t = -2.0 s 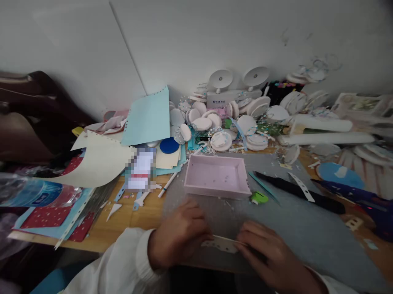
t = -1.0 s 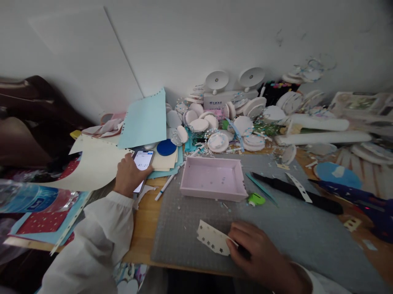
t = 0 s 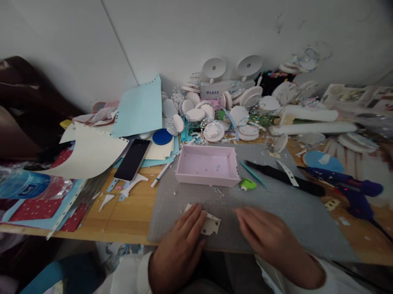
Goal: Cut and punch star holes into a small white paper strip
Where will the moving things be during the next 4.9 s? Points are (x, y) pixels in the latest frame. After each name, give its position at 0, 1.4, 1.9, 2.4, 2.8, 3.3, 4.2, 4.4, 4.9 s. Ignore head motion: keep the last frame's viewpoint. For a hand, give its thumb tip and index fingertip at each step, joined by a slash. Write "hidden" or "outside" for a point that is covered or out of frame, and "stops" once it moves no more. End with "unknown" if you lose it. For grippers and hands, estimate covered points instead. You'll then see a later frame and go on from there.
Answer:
white star-punched paper piece: (207, 222) (198, 208) (198, 213) stops
black utility knife: (286, 178) (306, 224) (264, 239) (254, 246) (249, 247) (246, 240) (227, 217) (224, 214) (219, 207)
left hand: (200, 238)/(209, 214) (202, 244)/(209, 213) (201, 246)/(210, 217) (196, 234)/(206, 211) (196, 221)/(207, 213) (192, 223)/(206, 214) stops
right hand: (243, 220)/(233, 215) (309, 230)/(294, 217) (276, 258)/(262, 231) (281, 262)/(255, 242) (277, 269)/(250, 243) (273, 260)/(247, 235) (248, 229)/(226, 213) (244, 225)/(223, 210) (233, 216)/(217, 202)

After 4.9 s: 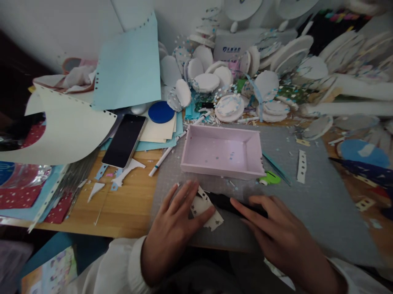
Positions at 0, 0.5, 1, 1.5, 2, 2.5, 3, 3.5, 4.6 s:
white star-punched paper piece: (206, 210) (205, 211) (208, 220) (202, 213) (202, 213) (202, 213) (210, 229) (209, 161) (226, 171)
black utility knife: (232, 205) (250, 206) (380, 243) (360, 193) (347, 163) stops
green craft punch: (271, 179) (271, 179) (271, 179) (271, 179) (271, 179) (269, 185) (268, 213) hidden (243, 170)
pink plastic tray: (222, 152) (222, 152) (222, 152) (222, 152) (222, 152) (222, 152) (226, 170) (240, 153) (240, 153)
left hand: (197, 219)/(216, 207) (202, 222)/(215, 208) (206, 210)/(216, 201) (154, 223)/(162, 222) (139, 256)/(154, 245) (182, 218)/(174, 216) (192, 220)/(192, 222) (215, 132)/(212, 142) (228, 156)/(234, 151)
right hand: (248, 216)/(230, 199) (255, 218)/(243, 194) (338, 236)/(336, 220) (330, 195)/(334, 172) (271, 192)/(275, 172) (267, 195)/(264, 179) (276, 228)/(264, 207) unknown

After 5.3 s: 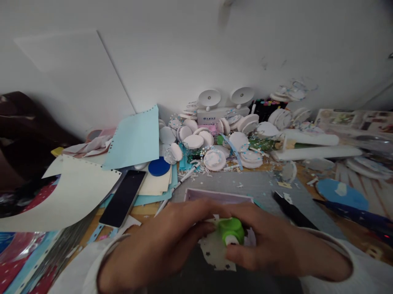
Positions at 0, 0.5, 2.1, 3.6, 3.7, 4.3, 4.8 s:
white star-punched paper piece: (215, 247) (218, 258) (214, 253) (201, 222) (201, 224) (195, 223) (199, 191)
green craft punch: (231, 232) (239, 244) hidden (235, 216) (238, 217) (258, 225) (290, 188)
pink plastic tray: (220, 211) (220, 211) (220, 211) (220, 211) (220, 211) (222, 224) (237, 170)
left hand: (211, 231)/(228, 217) (214, 235)/(224, 224) outside/(229, 250) (191, 203)/(191, 209) (191, 205)/(193, 209) (189, 210)/(184, 214) (177, 195)/(170, 197)
right hand: (225, 254)/(218, 245) (228, 259)/(240, 264) unknown

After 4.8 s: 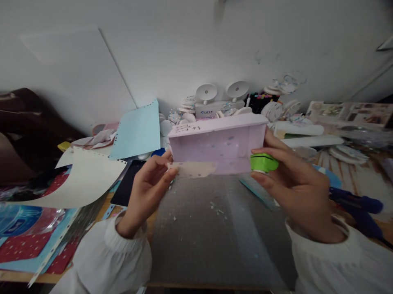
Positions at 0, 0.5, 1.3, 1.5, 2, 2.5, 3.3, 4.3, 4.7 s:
white star-punched paper piece: (193, 169) (191, 188) (170, 208) (169, 211) (168, 219) (153, 229) (188, 251) (162, 269) (153, 264)
green craft punch: (263, 163) (244, 190) (258, 184) (260, 185) (252, 181) (262, 189) hidden (259, 203) (252, 205)
pink plastic tray: (218, 145) (209, 166) (212, 185) (213, 187) (212, 186) (209, 191) (210, 198) (215, 208) (207, 216)
left hand: (176, 171)/(171, 174) (177, 185)/(170, 190) (163, 195)/(157, 193) (163, 196)/(157, 195) (164, 199)/(159, 199) (145, 210)/(138, 211) (163, 237)/(163, 242) (160, 263)/(158, 266) (147, 254)/(144, 258)
right hand: (251, 175)/(252, 156) (239, 197)/(237, 181) (263, 181)/(248, 180) (264, 181)/(247, 181) (250, 182)/(243, 179) (259, 186)/(250, 183) (247, 194)/(235, 194) (259, 205)/(247, 199) (252, 207)/(240, 203)

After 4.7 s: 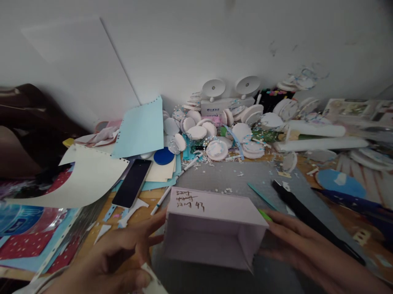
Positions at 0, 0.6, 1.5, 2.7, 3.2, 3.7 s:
white star-punched paper piece: (154, 282) (182, 228) (284, 168) (252, 168) stops
green craft punch: (265, 216) (262, 212) (305, 179) (264, 174) stops
pink plastic tray: (214, 228) (207, 214) (219, 225) (222, 225) (155, 153) (125, 120)
left hand: (147, 269)/(144, 275) (170, 217)/(165, 222) (182, 239)/(209, 239) (171, 228)/(179, 228) unknown
right hand: (266, 218)/(251, 213) (257, 218)/(248, 206) (297, 184)/(293, 173) (266, 209)/(268, 225) (254, 211)/(254, 222) (251, 209)/(252, 220)

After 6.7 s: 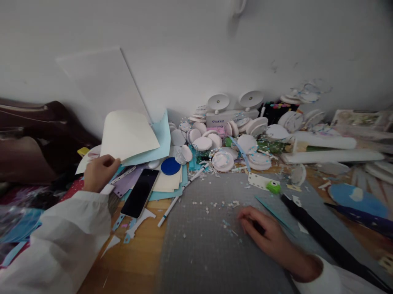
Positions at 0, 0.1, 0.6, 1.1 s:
large cream paper sheet: (126, 137) (124, 139) (129, 129) hidden
large light blue paper sheet: (158, 141) (158, 141) (159, 129) hidden
left hand: (123, 162)/(120, 158) (126, 167)/(122, 156) (121, 145)/(123, 136) unknown

